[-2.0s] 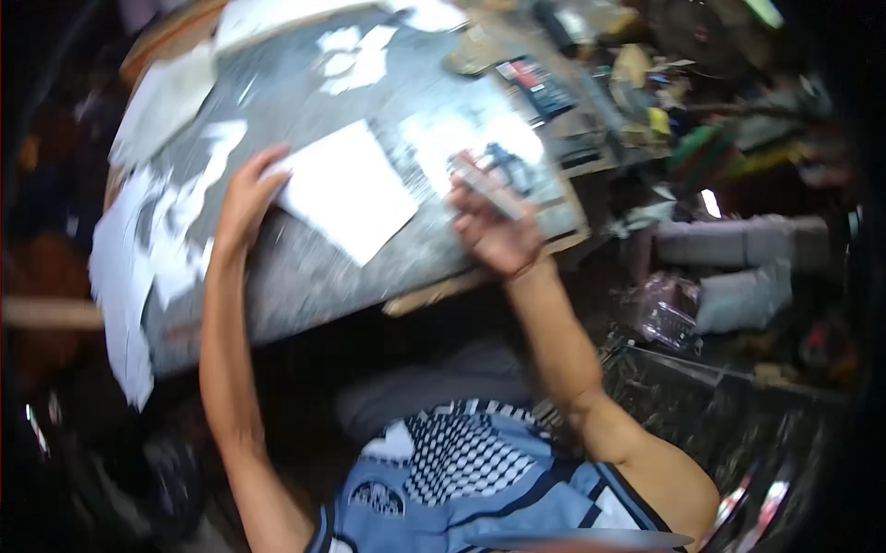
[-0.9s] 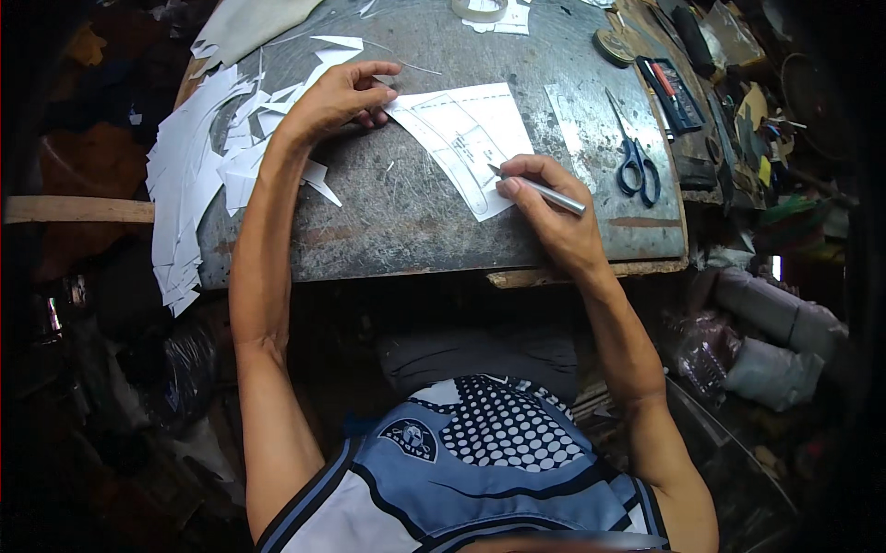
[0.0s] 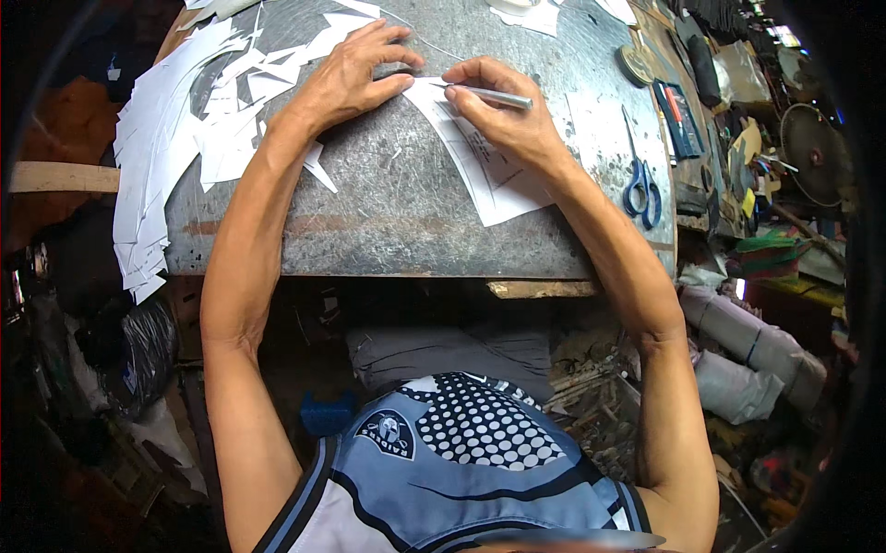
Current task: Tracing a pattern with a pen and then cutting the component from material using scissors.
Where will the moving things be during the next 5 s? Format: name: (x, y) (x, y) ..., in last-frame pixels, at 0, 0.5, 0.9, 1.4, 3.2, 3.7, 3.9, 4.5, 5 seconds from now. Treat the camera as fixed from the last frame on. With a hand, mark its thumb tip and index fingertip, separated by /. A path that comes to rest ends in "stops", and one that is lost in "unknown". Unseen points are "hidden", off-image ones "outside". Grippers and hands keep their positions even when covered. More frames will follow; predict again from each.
silver pen-style craft knife: (485, 94) (478, 86) (476, 88) (476, 89) (480, 101) (484, 105) (485, 105) (486, 110) (489, 113)
right hand: (452, 92)/(448, 84) (448, 89)/(444, 87) (445, 90)/(442, 88) (446, 92)/(442, 90) (445, 98)/(448, 97) (449, 102)/(453, 104) (451, 103)/(453, 104) (453, 106)/(457, 107) (457, 109)/(459, 110)

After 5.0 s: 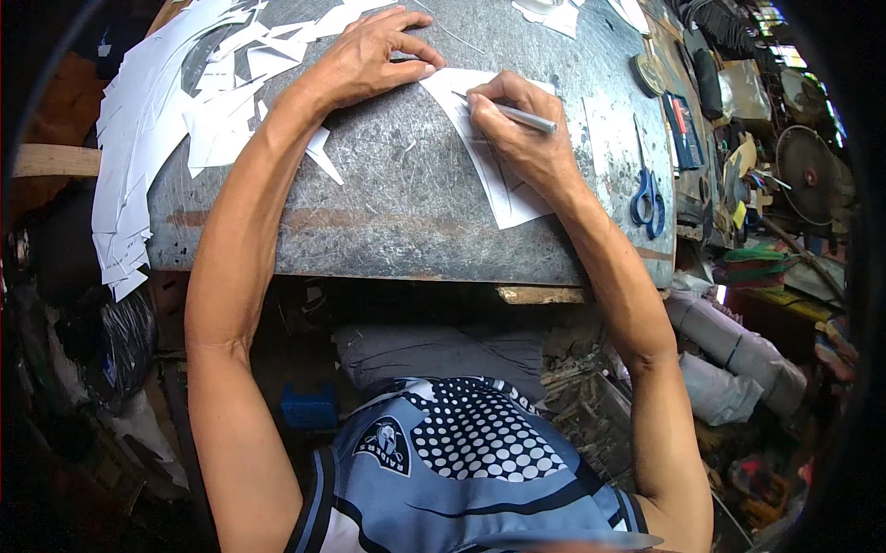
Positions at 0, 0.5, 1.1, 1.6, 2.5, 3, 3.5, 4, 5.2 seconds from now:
silver pen-style craft knife: (508, 112) (512, 118) (520, 127) (524, 136) (536, 153) (537, 161) (541, 169) (543, 177) (550, 198)
right hand: (476, 104)/(475, 105) (478, 107)/(480, 110) (485, 114)/(486, 115) (491, 123)/(492, 125) (503, 139)/(503, 140) (505, 144)/(506, 149) (510, 153)/(513, 159) (513, 160)/(514, 167) (520, 179)/(524, 185)

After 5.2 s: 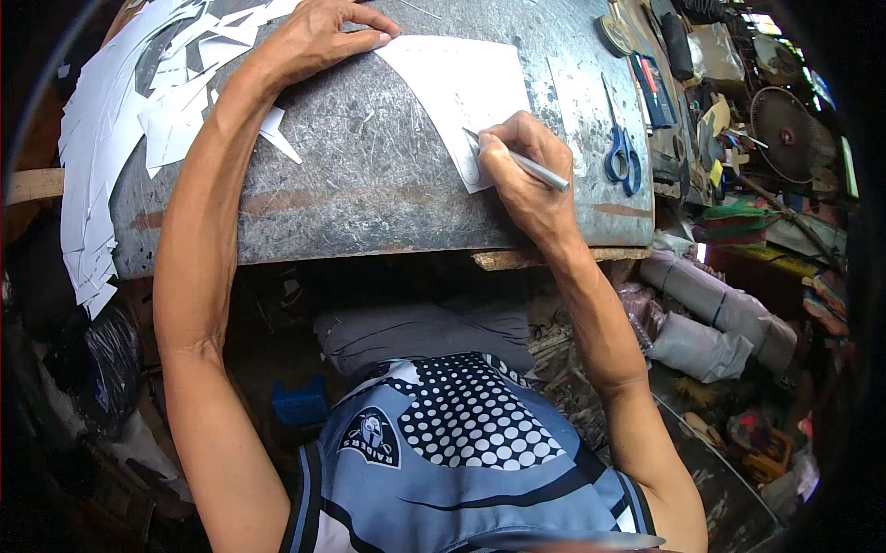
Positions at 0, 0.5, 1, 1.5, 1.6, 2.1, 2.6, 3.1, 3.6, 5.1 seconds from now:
white paper pattern piece: (464, 97) (462, 97) (463, 96) (462, 97) (462, 98) (462, 100) (464, 101) (465, 72) (413, 128) (388, 103)
silver pen-style craft knife: (519, 159) (522, 172) (527, 185) (526, 192) (527, 193) (551, 192) (531, 242) (541, 209) (542, 202) (581, 191)
left hand: (374, 42)/(385, 28) (374, 41)/(384, 27) (375, 42)/(385, 29) (372, 43)/(382, 29) (373, 43)/(383, 29) (391, 33)/(395, 19) (391, 13)/outside (403, 39)/(418, 12) (415, 47)/(428, 1) (318, 78)/(299, 91)
right hand: (486, 142)/(490, 148) (490, 154)/(494, 160) (496, 164)/(503, 169) (496, 171)/(502, 179) (496, 172)/(503, 179) (518, 165)/(519, 162) (514, 227)/(518, 212) (525, 194)/(528, 175) (527, 186)/(531, 168) (559, 159)/(569, 124)

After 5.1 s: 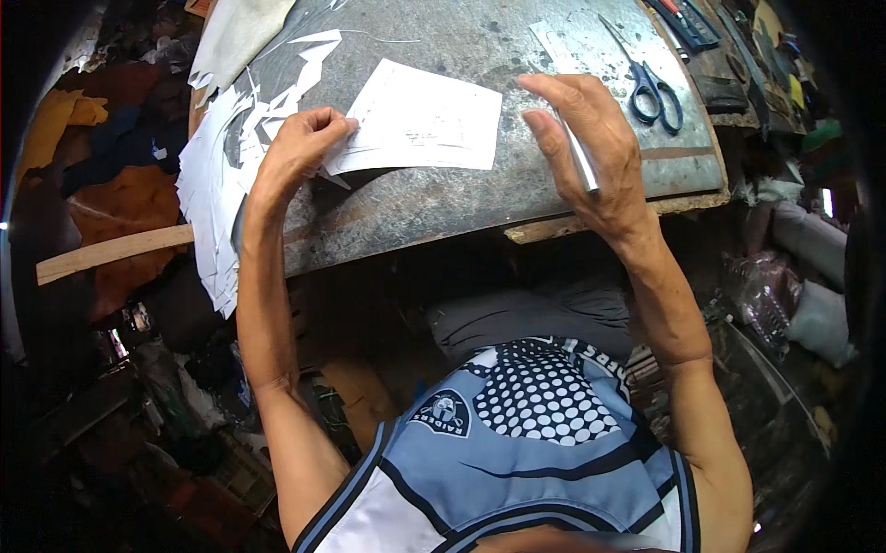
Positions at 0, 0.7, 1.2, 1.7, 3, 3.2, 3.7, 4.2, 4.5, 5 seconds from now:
white paper pattern piece: (419, 122) (428, 109) (427, 118) (427, 120) (430, 124) (430, 124) (429, 126) (445, 125) stops
silver pen-style craft knife: (573, 144) (526, 119) (525, 127) (525, 129) (521, 133) (521, 135) (522, 137) (525, 142) (529, 145) (535, 151)
left hand: (353, 123)/(348, 135) (364, 111)/(358, 101) (363, 117)/(351, 90) (362, 118)/(353, 93) (364, 131)/(354, 108) (364, 130)/(355, 108) (363, 125)/(353, 101) (451, 126)/(440, 91) stops
right hand: (533, 121)/(530, 84) (489, 132)/(487, 128) (490, 141)/(490, 133) (488, 145)/(491, 136) (486, 149)/(487, 139) (485, 149)/(487, 139) (488, 152)/(488, 141) (490, 151)/(490, 144) (497, 152)/(497, 145) (503, 158)/(500, 147)

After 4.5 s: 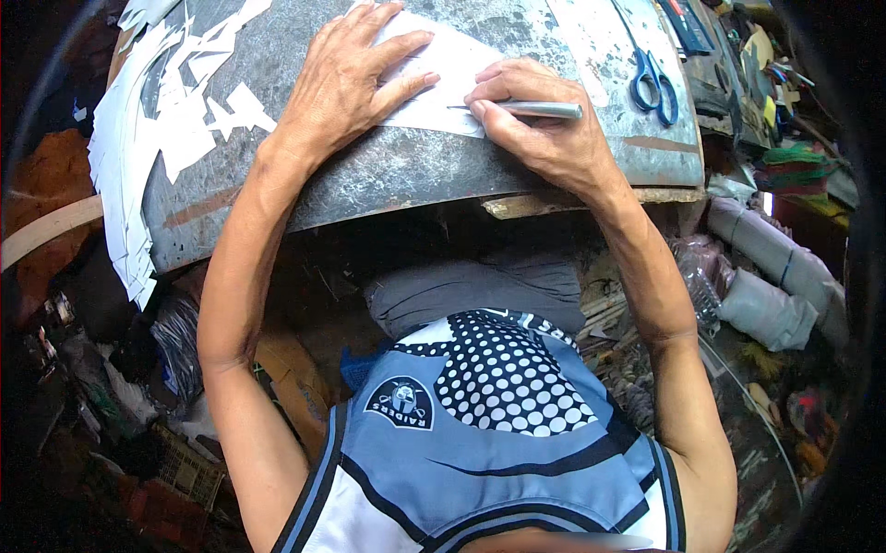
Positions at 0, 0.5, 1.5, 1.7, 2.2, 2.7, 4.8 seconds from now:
silver pen-style craft knife: (522, 108) (527, 116) (536, 126) (538, 126) (542, 130) (544, 134) (548, 151)
right hand: (482, 111)/(482, 103) (488, 119)/(485, 106) (499, 125)/(494, 111) (500, 126)/(498, 111) (503, 125)/(503, 115) (506, 126)/(505, 119) (505, 137)/(508, 132)

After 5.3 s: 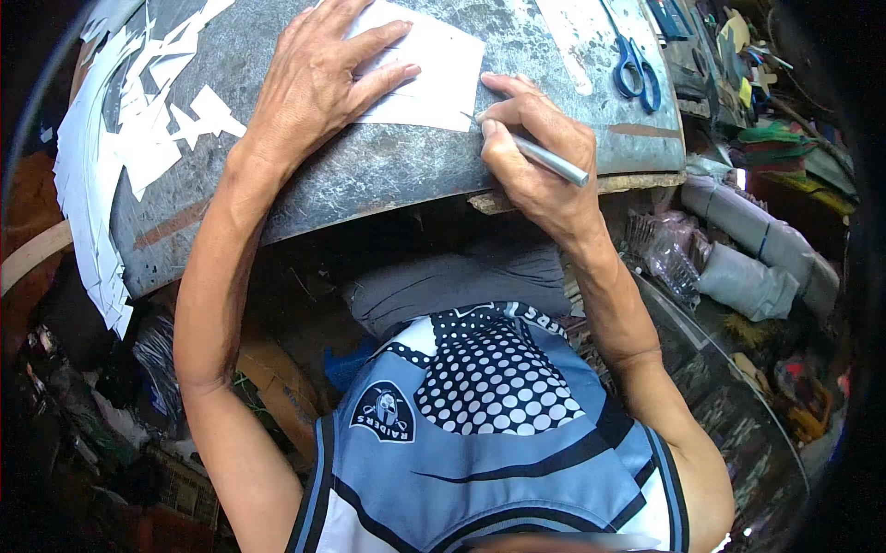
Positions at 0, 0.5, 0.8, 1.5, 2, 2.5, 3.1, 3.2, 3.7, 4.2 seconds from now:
white paper pattern piece: (403, 66) (403, 67) (403, 67) (406, 66) (405, 66) (406, 64) (399, 62) (401, 60) (375, 73) (350, 94)
silver pen-style craft knife: (532, 149) (530, 155) (527, 157) (524, 169) (520, 172) (516, 174) (528, 132) (522, 118) (562, 53) (559, 26)
left hand: (407, 71)/(393, 25) (407, 72)/(393, 26) (408, 73)/(393, 26) (409, 72)/(396, 27) (410, 71)/(398, 26) (413, 75)/(407, 25) (393, 56)/(391, 15) (398, 60)/(400, 10) (420, 18)/outside (349, 25)/outside
right hand: (490, 132)/(491, 128) (489, 133)/(491, 127) (488, 133)/(492, 129) (485, 136)/(490, 135) (481, 138)/(489, 140) (483, 140)/(491, 144) (500, 117)/(499, 95) (494, 105)/(489, 82) (525, 48)/(512, 22) (528, 22)/(509, 12)

